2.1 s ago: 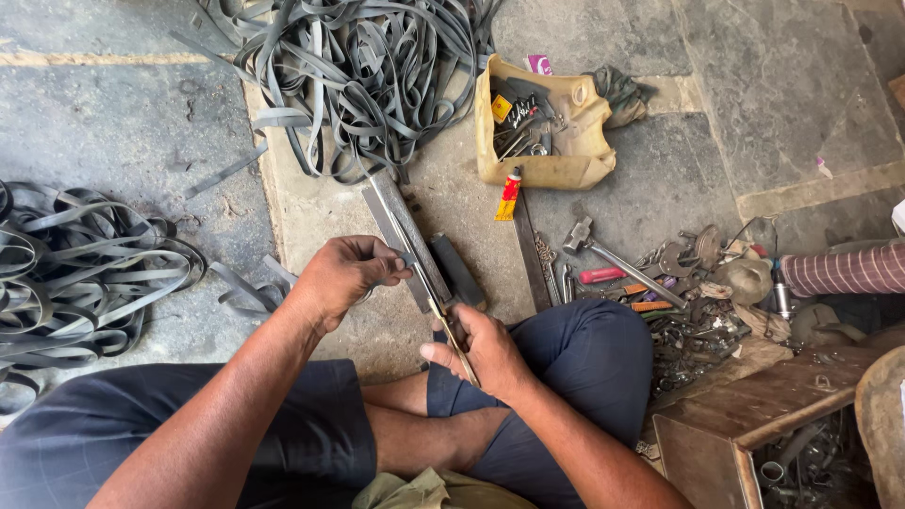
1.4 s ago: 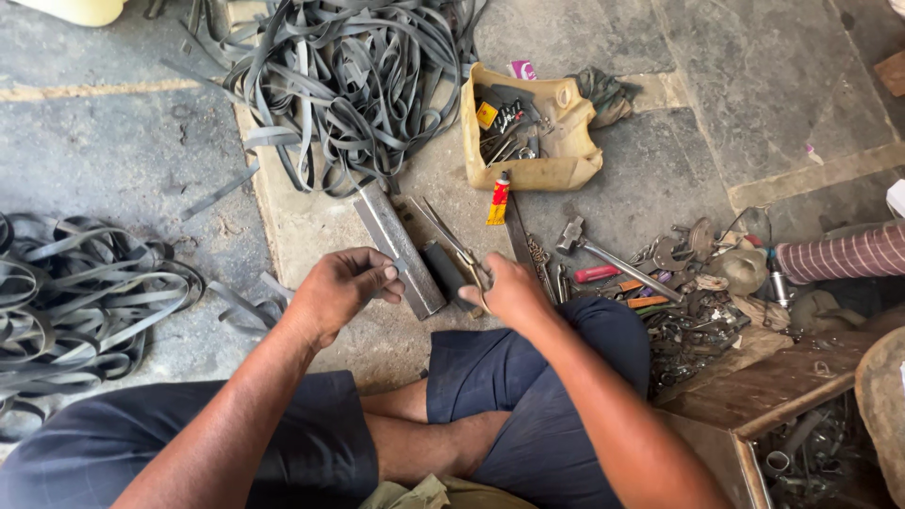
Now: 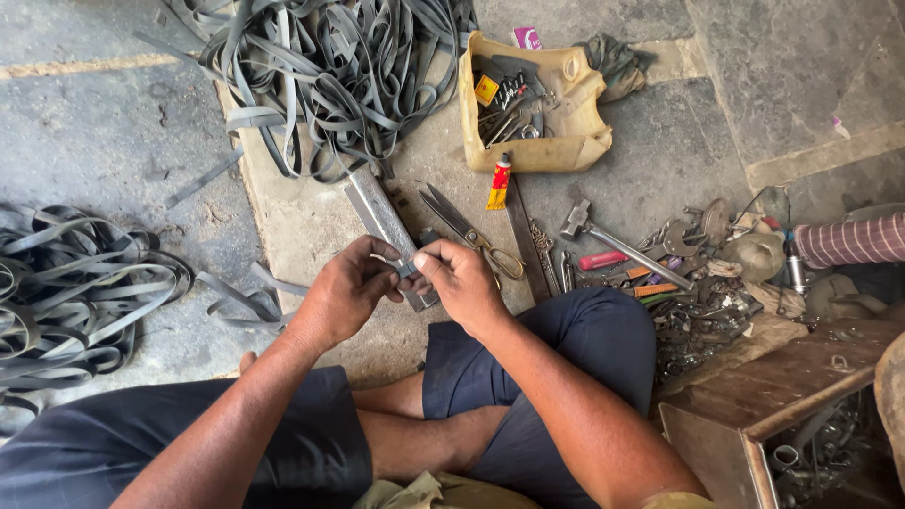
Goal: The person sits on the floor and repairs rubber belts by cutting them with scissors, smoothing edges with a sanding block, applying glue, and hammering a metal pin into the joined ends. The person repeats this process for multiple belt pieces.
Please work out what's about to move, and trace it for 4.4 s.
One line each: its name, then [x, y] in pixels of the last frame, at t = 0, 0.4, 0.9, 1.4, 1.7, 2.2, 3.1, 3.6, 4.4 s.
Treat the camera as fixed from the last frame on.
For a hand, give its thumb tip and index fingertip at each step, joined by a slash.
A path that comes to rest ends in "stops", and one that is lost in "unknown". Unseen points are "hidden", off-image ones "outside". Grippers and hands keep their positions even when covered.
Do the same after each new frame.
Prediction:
left hand: [393, 277]/[395, 263] [393, 277]/[392, 268] [392, 276]/[391, 269] [392, 266]/[416, 297] [401, 283]/[412, 299] [396, 280]/[410, 298] [399, 280]/[406, 301] [396, 281]/[410, 297] [402, 290]/[419, 295]
right hand: [419, 257]/[413, 264] [431, 250]/[410, 263] [409, 273]/[409, 268] [405, 296]/[409, 287] [411, 275]/[412, 273] [427, 255]/[408, 259] [400, 280]/[401, 271] [416, 258]/[408, 276] [400, 274]/[409, 274]

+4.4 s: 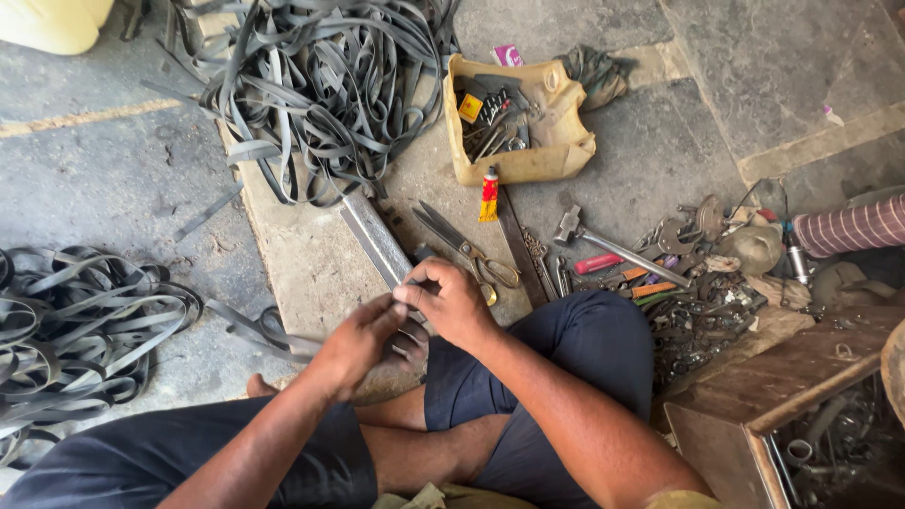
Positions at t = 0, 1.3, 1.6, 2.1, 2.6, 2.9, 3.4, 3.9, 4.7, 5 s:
grey sanding block: [426, 253] [426, 253] [426, 253] [426, 267] [436, 273] [439, 289] [438, 274] [443, 267] [427, 328] [467, 279]
grey rubber belt strip: [400, 300] [392, 299] [394, 298] [381, 291] [381, 282] [389, 283] [413, 310] [414, 313] [408, 312] [397, 290]
left hand: [401, 305]/[419, 309] [385, 307]/[393, 301] [389, 308]/[394, 305] [375, 305]/[381, 300] [377, 298]/[386, 287] [383, 298]/[390, 285] [413, 316]/[422, 300] [416, 318]/[427, 307] [411, 317]/[423, 299] [394, 305]/[398, 277]
right hand: [399, 289]/[407, 289] [394, 285]/[400, 286] [398, 276]/[403, 281] [430, 285]/[444, 262] [455, 261]/[428, 257] [437, 287]/[443, 245] [441, 247]/[469, 204] [448, 243]/[475, 200] [425, 312]/[452, 256] [469, 258]/[501, 211]

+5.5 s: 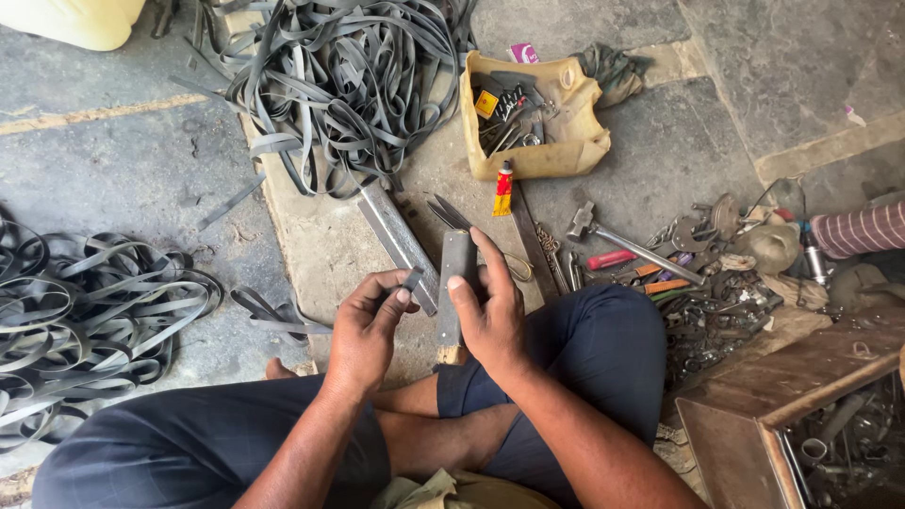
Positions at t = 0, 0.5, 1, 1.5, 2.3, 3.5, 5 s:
grey sanding block: [454, 296] [465, 245] [475, 242] [479, 248] [471, 247] [436, 338] [453, 286]
grey rubber belt strip: [410, 281] [431, 301] [434, 302] [427, 294] [434, 307] [415, 305] [415, 283]
left hand: [406, 293]/[415, 278] [427, 306]/[437, 295] [426, 308]/[434, 297] [420, 304]/[433, 289] [434, 313]/[442, 301] [418, 308]/[432, 295] [408, 297]/[412, 271]
right hand: [458, 282]/[479, 229] [469, 223]/[501, 184] [479, 226]/[514, 189] [482, 238]/[515, 198] [472, 228]/[505, 188] [430, 325]/[458, 263] [453, 275]/[442, 255]

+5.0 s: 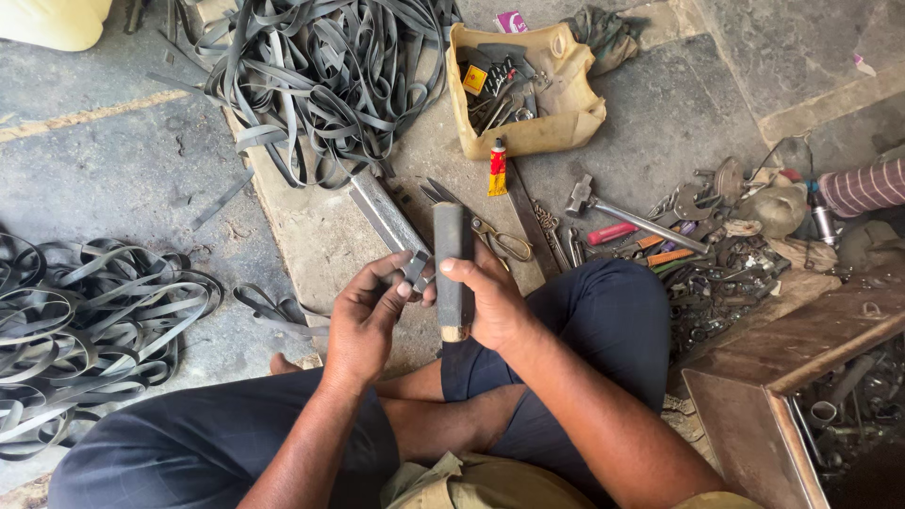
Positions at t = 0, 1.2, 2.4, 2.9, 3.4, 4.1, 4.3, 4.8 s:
grey sanding block: [451, 271] [448, 259] [434, 336] [443, 323] [446, 302] [476, 250] [437, 318] [441, 294]
grey rubber belt strip: [413, 270] [422, 292] [416, 293] [422, 295] [425, 296] [421, 284] [417, 294] [423, 293]
left hand: [406, 285]/[409, 258] [422, 297]/[424, 285] [417, 294]/[426, 283] [423, 301]/[435, 285] [429, 302]/[439, 288] [417, 293]/[426, 282] [423, 296]/[432, 286] [428, 297]/[438, 287]
right hand: [450, 260]/[438, 240] [427, 279]/[446, 237] [426, 315]/[442, 250] [436, 305]/[452, 245] [441, 287]/[458, 232] [471, 228]/[499, 180] [433, 302]/[451, 241] [435, 273]/[456, 217]

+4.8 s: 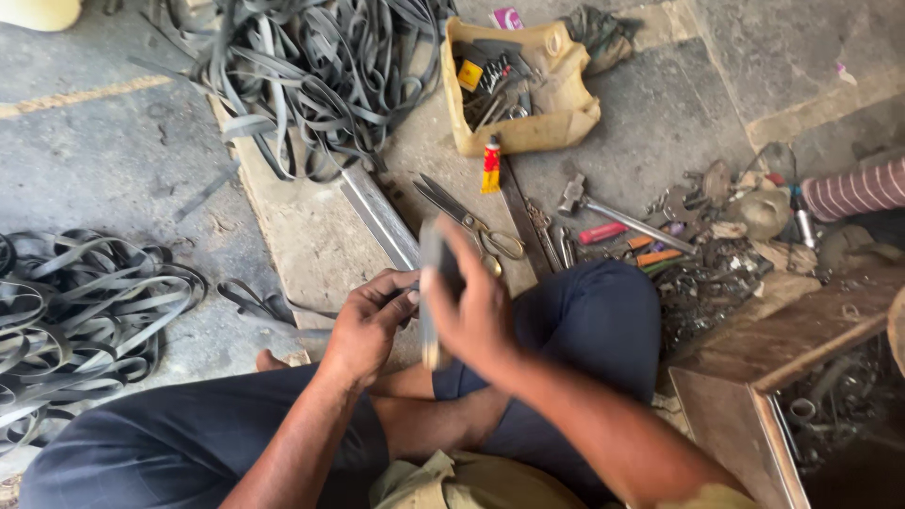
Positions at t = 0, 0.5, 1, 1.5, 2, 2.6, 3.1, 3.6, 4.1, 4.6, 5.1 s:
grey sanding block: [434, 291] [454, 270] [460, 249] [463, 230] [474, 230] [441, 324] [439, 210] [465, 213] stops
grey rubber belt strip: [414, 290] [422, 291] [425, 295] [422, 290] [418, 278] [401, 270] [361, 258] [385, 265] [401, 266] [400, 272] [406, 279]
left hand: [419, 294]/[430, 284] [425, 296]/[438, 280] [429, 304]/[439, 288] [421, 302]/[431, 285] [410, 290]/[419, 276] [397, 286]/[406, 267] [364, 270]/[365, 259] [384, 279]/[382, 272] [397, 286]/[396, 278] [399, 286]/[395, 279] [403, 284]/[403, 284]
right hand: [428, 270]/[450, 214] [447, 244]/[468, 197] [451, 214]/[473, 165] [457, 207]/[483, 161] [473, 203]/[502, 157] [430, 296]/[445, 237] [423, 236]/[426, 177] [420, 254]/[414, 236] [419, 333]/[394, 341] [418, 258]/[412, 272] [412, 268]/[417, 272]

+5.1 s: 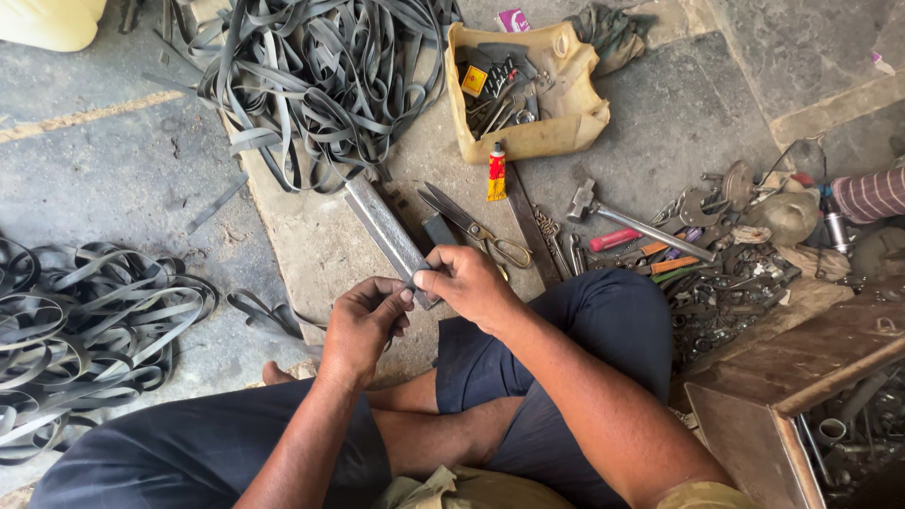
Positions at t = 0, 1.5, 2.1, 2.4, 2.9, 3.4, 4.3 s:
grey rubber belt strip: [412, 288] [405, 288] [414, 284] [407, 290] [398, 276] [397, 270] [384, 257]
red and yellow glue tube: [496, 173] [496, 173] [496, 173] [496, 173] [497, 171] [485, 184] [385, 273]
left hand: [408, 293]/[409, 294] [405, 293]/[407, 298] [404, 292]/[406, 300] [401, 294]/[403, 301] [392, 280]/[393, 289] [389, 280]/[393, 286] [378, 269]/[382, 275]
right hand: [418, 277]/[423, 282] [447, 249]/[442, 252] [420, 265]/[413, 285] [405, 286]/[410, 286] [487, 169]/[505, 136] [472, 175]/[484, 166] [393, 262]/[408, 256]

